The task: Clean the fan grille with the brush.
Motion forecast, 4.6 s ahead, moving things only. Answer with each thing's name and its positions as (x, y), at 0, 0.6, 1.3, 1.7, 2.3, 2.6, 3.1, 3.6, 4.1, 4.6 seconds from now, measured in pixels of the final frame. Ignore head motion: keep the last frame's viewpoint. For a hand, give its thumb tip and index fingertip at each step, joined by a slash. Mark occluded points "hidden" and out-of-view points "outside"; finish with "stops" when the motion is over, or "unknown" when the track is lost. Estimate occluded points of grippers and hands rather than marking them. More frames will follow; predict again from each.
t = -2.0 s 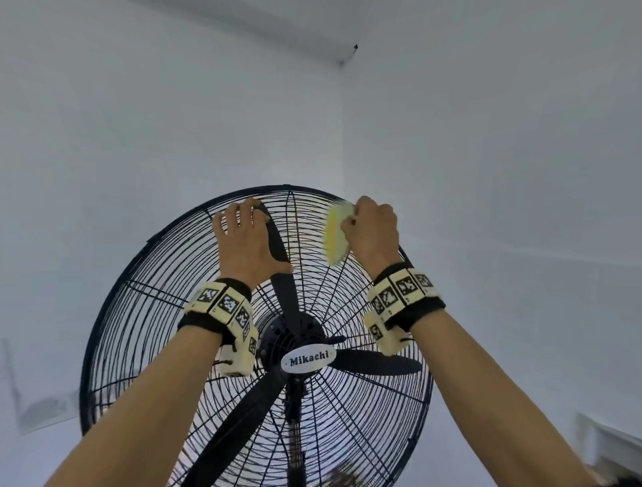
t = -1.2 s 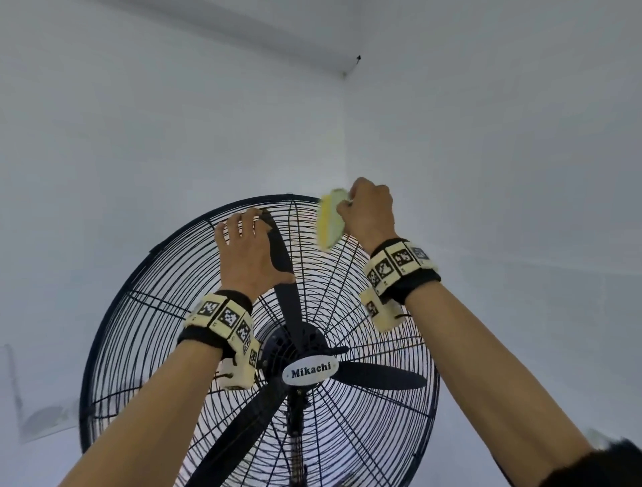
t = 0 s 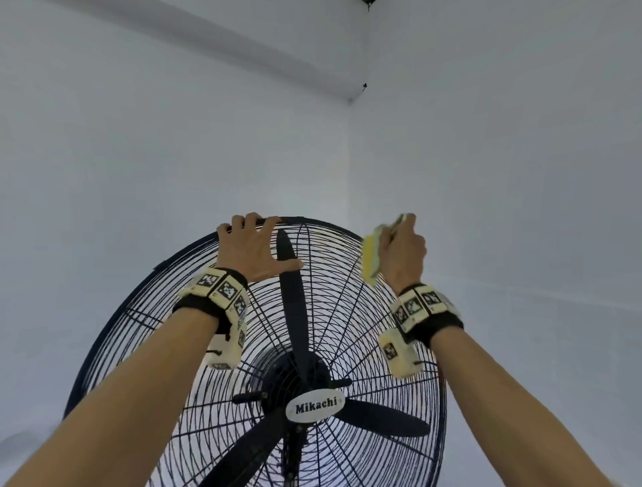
pale green brush with yellow bristles: (374, 254) (367, 239) (372, 233) (352, 223) (308, 211) (313, 210) (310, 227) (311, 242) (312, 233) (312, 285)
left hand: (304, 262)/(275, 218) (303, 262)/(272, 220) (303, 262)/(272, 221) (302, 263)/(270, 222) (303, 262)/(271, 223) (302, 262)/(270, 222) (302, 262)/(268, 223) (301, 262)/(269, 223) (303, 262)/(270, 222) (295, 284)/(266, 232)
right hand: (385, 224)/(395, 223) (379, 213)/(400, 200) (380, 204)/(391, 198) (371, 205)/(384, 204) (319, 179)/(328, 179) (323, 181)/(332, 177) (318, 197)/(326, 189) (320, 212)/(330, 202) (318, 219)/(327, 218) (319, 265)/(323, 266)

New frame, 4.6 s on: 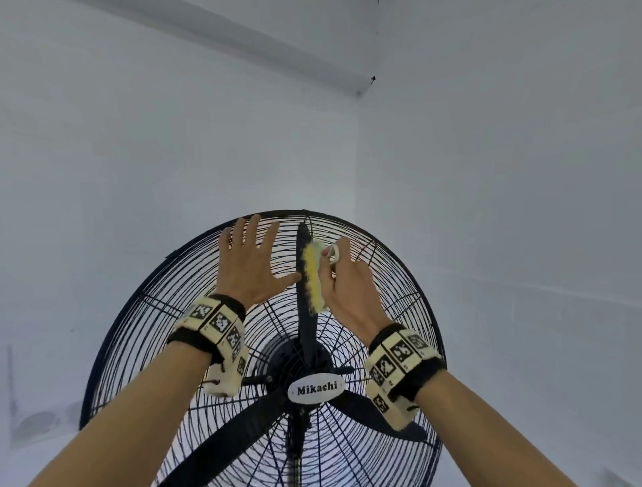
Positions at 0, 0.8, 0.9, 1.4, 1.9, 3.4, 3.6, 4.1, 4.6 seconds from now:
pale green brush with yellow bristles: (316, 275) (318, 323) (320, 314) (318, 304) (316, 356) (321, 419) (319, 380) (307, 416) (332, 387)
left hand: (300, 275)/(272, 224) (279, 311)/(237, 256) (279, 313)/(237, 257) (281, 314)/(237, 258) (278, 314)/(235, 259) (273, 319)/(235, 259) stops
right hand: (324, 256)/(327, 257) (321, 296)/(326, 296) (327, 287)/(332, 289) (325, 291)/(331, 291) (318, 337)/(324, 336) (322, 382)/(330, 382) (325, 373)/(331, 372) (319, 404)/(324, 402) (341, 390)/(341, 390)

